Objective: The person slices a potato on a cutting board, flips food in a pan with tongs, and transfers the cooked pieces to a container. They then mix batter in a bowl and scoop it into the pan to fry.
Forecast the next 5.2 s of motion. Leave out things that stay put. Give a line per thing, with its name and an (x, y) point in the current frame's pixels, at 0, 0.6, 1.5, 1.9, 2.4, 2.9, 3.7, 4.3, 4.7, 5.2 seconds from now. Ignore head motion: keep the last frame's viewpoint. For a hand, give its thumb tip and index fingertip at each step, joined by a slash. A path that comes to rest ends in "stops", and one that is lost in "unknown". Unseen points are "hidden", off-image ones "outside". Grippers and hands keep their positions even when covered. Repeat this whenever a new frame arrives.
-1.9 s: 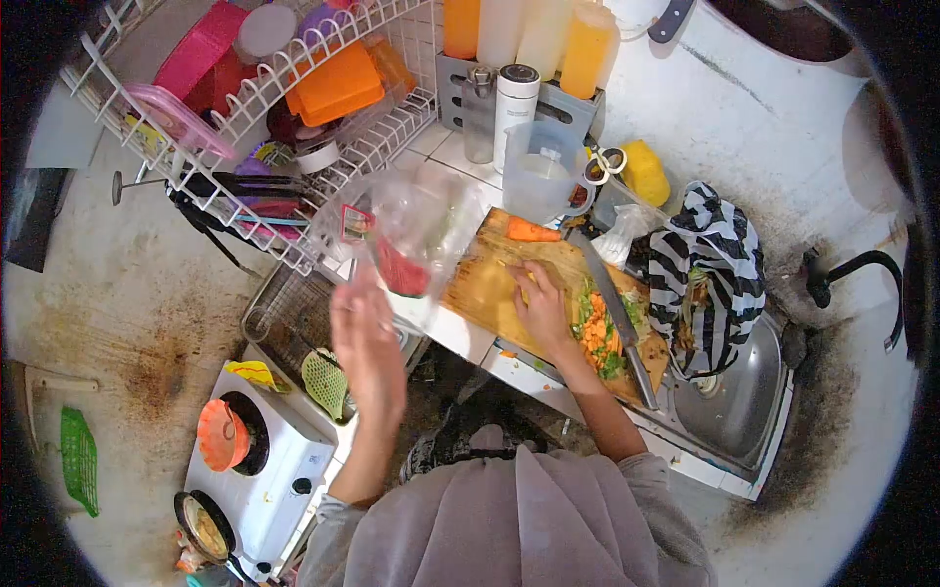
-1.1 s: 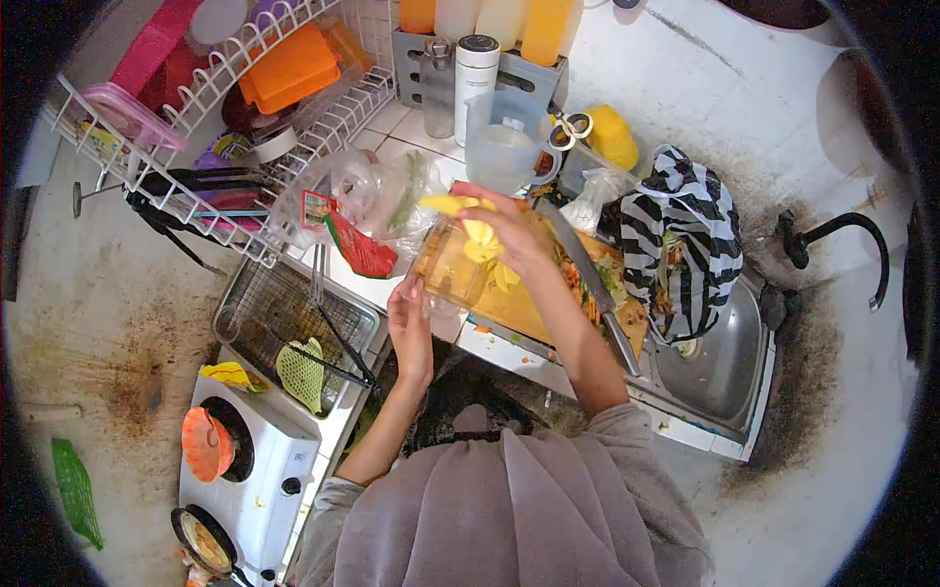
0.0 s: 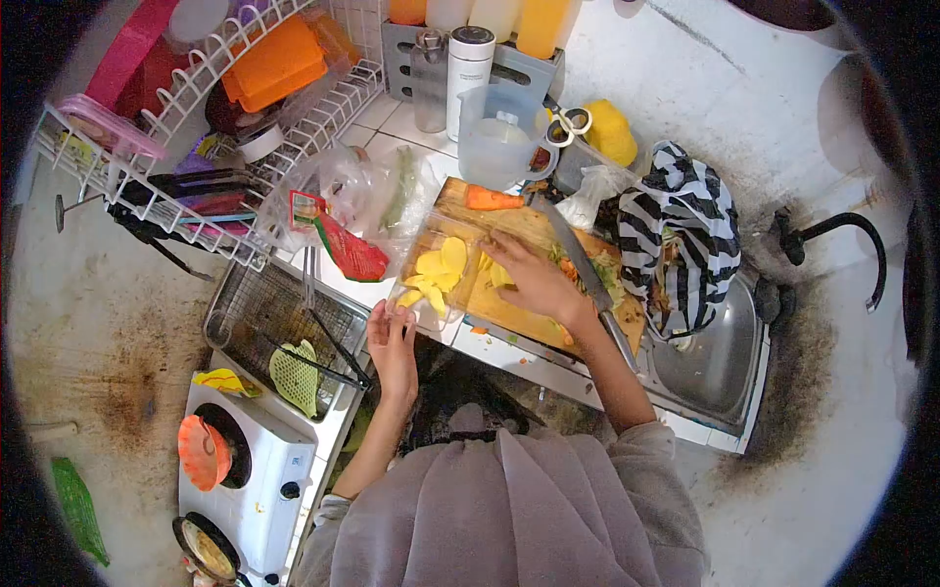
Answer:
clear plastic container: (438, 273) (437, 273) (454, 267) (463, 274) (464, 273) (480, 269) (477, 265) stops
handful of yellow potato slices: (498, 271) (508, 252) (509, 249) (482, 243) hidden hidden hidden hidden hidden hidden
plastic bag of white flour: (592, 197) (592, 197) (592, 197) (592, 197) (592, 197) (591, 196) (589, 201) (554, 214) (482, 258) (510, 303)
left hand: (398, 312)/(386, 300) (408, 315)/(392, 304) (430, 317)/(412, 303) (445, 325)/(429, 306) (455, 328)/(436, 307) (474, 330)/(453, 305) (467, 325)/(443, 304) (492, 292)/(452, 228) (501, 325)/(468, 265) (486, 355)/(468, 303)
right hand: (505, 290)/(489, 243) (521, 249)/(508, 233) (517, 255)/(508, 241) (481, 247)/(470, 227) (542, 243)/(555, 214) (565, 220)/(581, 192) (572, 218)/(593, 194) (597, 260)/(601, 198) (514, 335)/(505, 267) (478, 355)/(494, 305)

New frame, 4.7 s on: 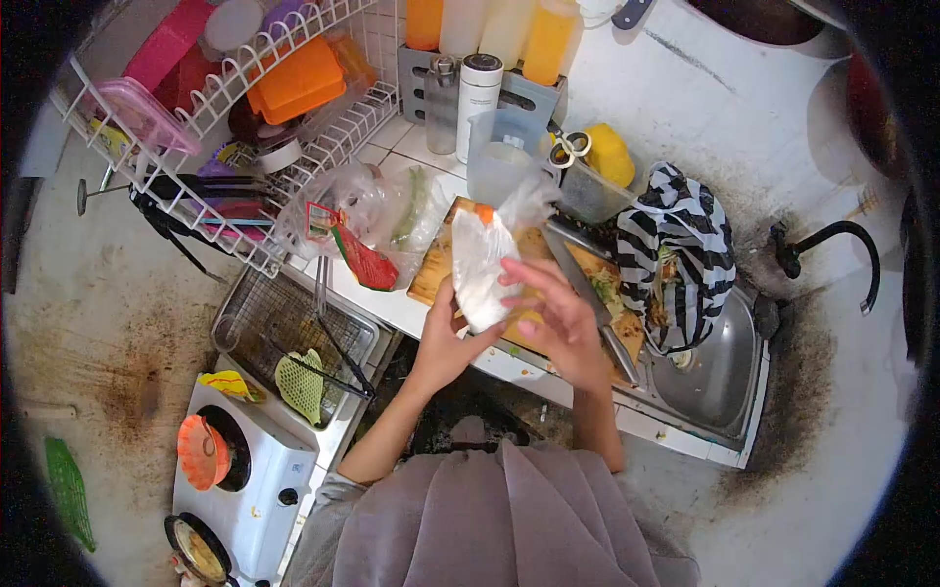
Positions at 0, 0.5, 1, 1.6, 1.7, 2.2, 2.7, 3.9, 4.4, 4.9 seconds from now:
plastic bag of white flour: (488, 261) (513, 307) (555, 340) (537, 337) (514, 337) (441, 335) (444, 335) (519, 218) (518, 226) (518, 226)
left hand: (505, 329)/(474, 273) (490, 357)/(474, 308) (508, 374)/(507, 347) (491, 381)/(481, 338) (484, 379)/(471, 340) (422, 373)/(413, 352) (419, 383)/(404, 352) (455, 357)/(441, 320) (450, 380)/(447, 356) (402, 477)/(397, 475)
right hand: (515, 329)/(508, 268) (482, 357)/(498, 312) (497, 364)/(512, 330) (487, 361)/(509, 331) (468, 363)/(481, 335) (419, 369)/(426, 342) (423, 365)/(436, 336) (511, 235)/(539, 203) (461, 332)/(467, 312) (408, 443)/(399, 424)

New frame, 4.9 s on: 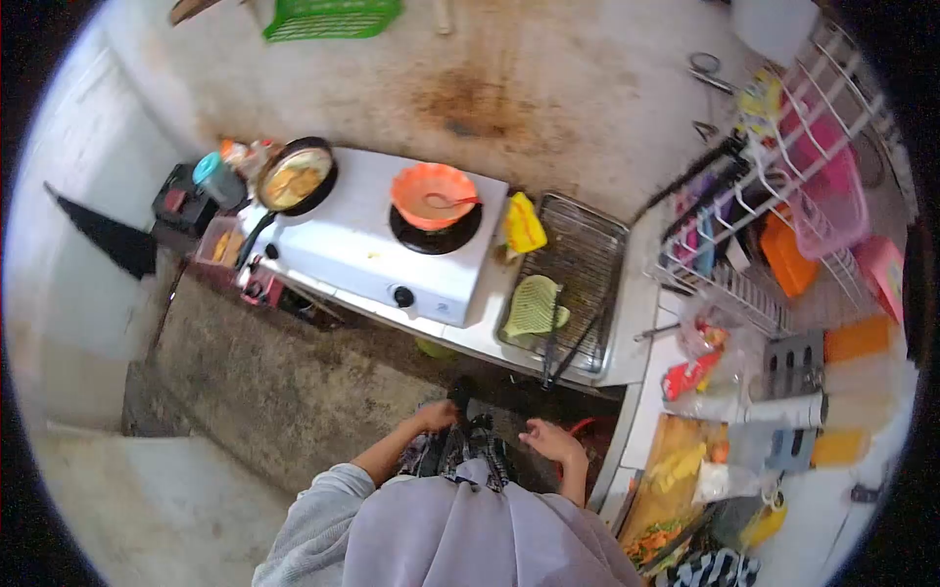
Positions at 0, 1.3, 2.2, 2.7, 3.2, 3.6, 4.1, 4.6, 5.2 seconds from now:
black tongs: (570, 338) (575, 323) (271, 187) (269, 186) (267, 178) (237, 188) (250, 188) (255, 189) (278, 166)
golden fritter: (288, 192) (288, 192) (288, 192) (283, 177) (277, 176) (250, 190) (254, 183) stops
left hand: (456, 419)/(453, 412) (301, 406)/(301, 404) (234, 260)/(245, 263) (237, 261)/(245, 265) stops
right hand: (521, 437)/(531, 422) (548, 351)/(591, 357) (272, 191)/(294, 213) (265, 188)/(283, 205) (260, 190)/(284, 188) (234, 204)/(249, 191) (247, 202)/(262, 194) (254, 202)/(267, 196) (275, 161)/(287, 173)

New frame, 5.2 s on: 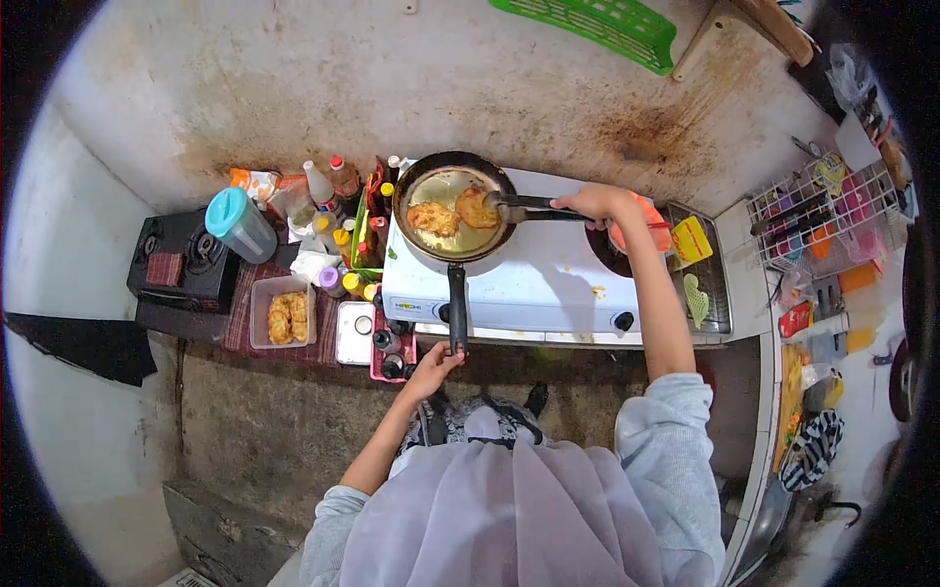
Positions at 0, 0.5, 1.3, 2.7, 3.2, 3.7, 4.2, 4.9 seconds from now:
black tongs: (543, 207) (534, 207) (545, 198) (528, 215) (520, 222) (503, 236) (528, 222) (727, 308)
golden fritter: (476, 207) (467, 201) (473, 183) (475, 205) stops
left hand: (460, 355)/(460, 348) (461, 355)/(461, 349) (462, 355)/(461, 350) (461, 356)/(461, 350) (457, 357)/(459, 351) (459, 355)/(461, 350) (485, 353)/(480, 337) (708, 353)/(715, 326)
right hand: (554, 201)/(587, 221) (552, 204)/(578, 225) (572, 225)/(590, 204) (552, 232)/(566, 217) (548, 254)/(562, 234) (527, 264)/(542, 252) (561, 272)/(583, 254) (737, 330)/(748, 335)

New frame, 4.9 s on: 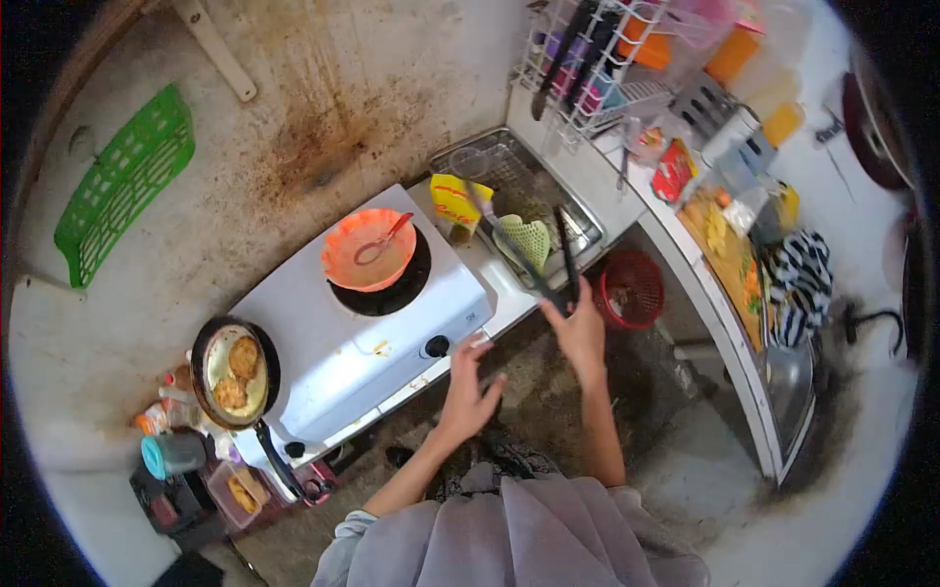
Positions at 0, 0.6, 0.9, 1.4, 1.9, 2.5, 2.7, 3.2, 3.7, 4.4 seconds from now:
black tongs: (538, 257) (536, 220) (532, 220) (540, 226) stops
orange batter bowl: (369, 251) (372, 249) (376, 262) (400, 307) (369, 383) (334, 453) stops
red-handled metal spoon: (382, 242) (382, 242) (382, 242) (382, 242) (391, 313) (371, 408) (359, 371) (375, 407) (367, 377) (351, 361)
left hand: (500, 378)/(487, 341) (367, 274)/(358, 276) (382, 301)/(361, 301) (415, 360)/(399, 348) (391, 441)/(369, 422) (364, 506)/(341, 488) (366, 508)/(335, 490) (365, 506)/(334, 491) (368, 505)/(336, 489) (362, 512)/(335, 495)
right hand: (544, 303)/(581, 280) (548, 253)/(571, 238) (540, 253)/(566, 230) (467, 276)/(466, 248) (417, 369)/(391, 352) (391, 486)/(353, 478) (381, 481)/(341, 467) (385, 492)/(361, 479) (374, 482)/(350, 467) (377, 483)/(338, 475)

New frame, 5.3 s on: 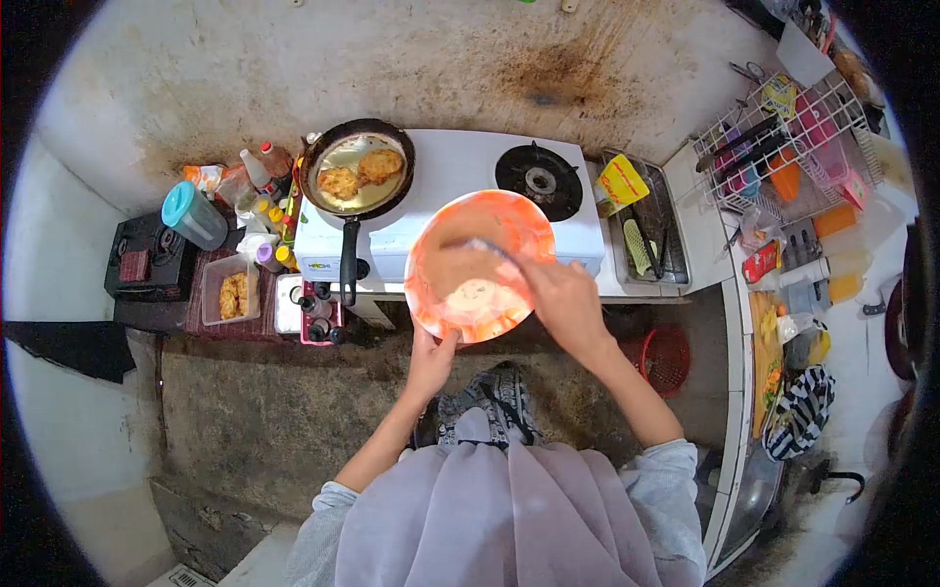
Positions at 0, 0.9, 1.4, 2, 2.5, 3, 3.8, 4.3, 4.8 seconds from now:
orange batter bowl: (479, 266) (488, 267) (495, 281) (487, 269) (487, 268) (489, 259) (490, 257) (492, 258) (493, 273)
red-handled metal spoon: (491, 248) (490, 297) (492, 300) (519, 242) (530, 234) (530, 263) (500, 256) (488, 269) (515, 250)
left hand: (453, 329)/(435, 298) (473, 325)/(444, 296) (474, 331)/(461, 306) (468, 323)/(457, 295) (465, 318)/(453, 292) (463, 304)/(451, 281) (466, 312)/(455, 284) (466, 316)/(454, 287) (462, 327)/(451, 297)
right hand: (534, 283)/(517, 250) (511, 330)/(511, 311) (504, 313)/(497, 296) (553, 283)/(541, 249) (557, 267)/(539, 236) (562, 282)/(545, 250) (552, 292)/(527, 258) (536, 306)/(513, 272) (553, 291)/(532, 261)

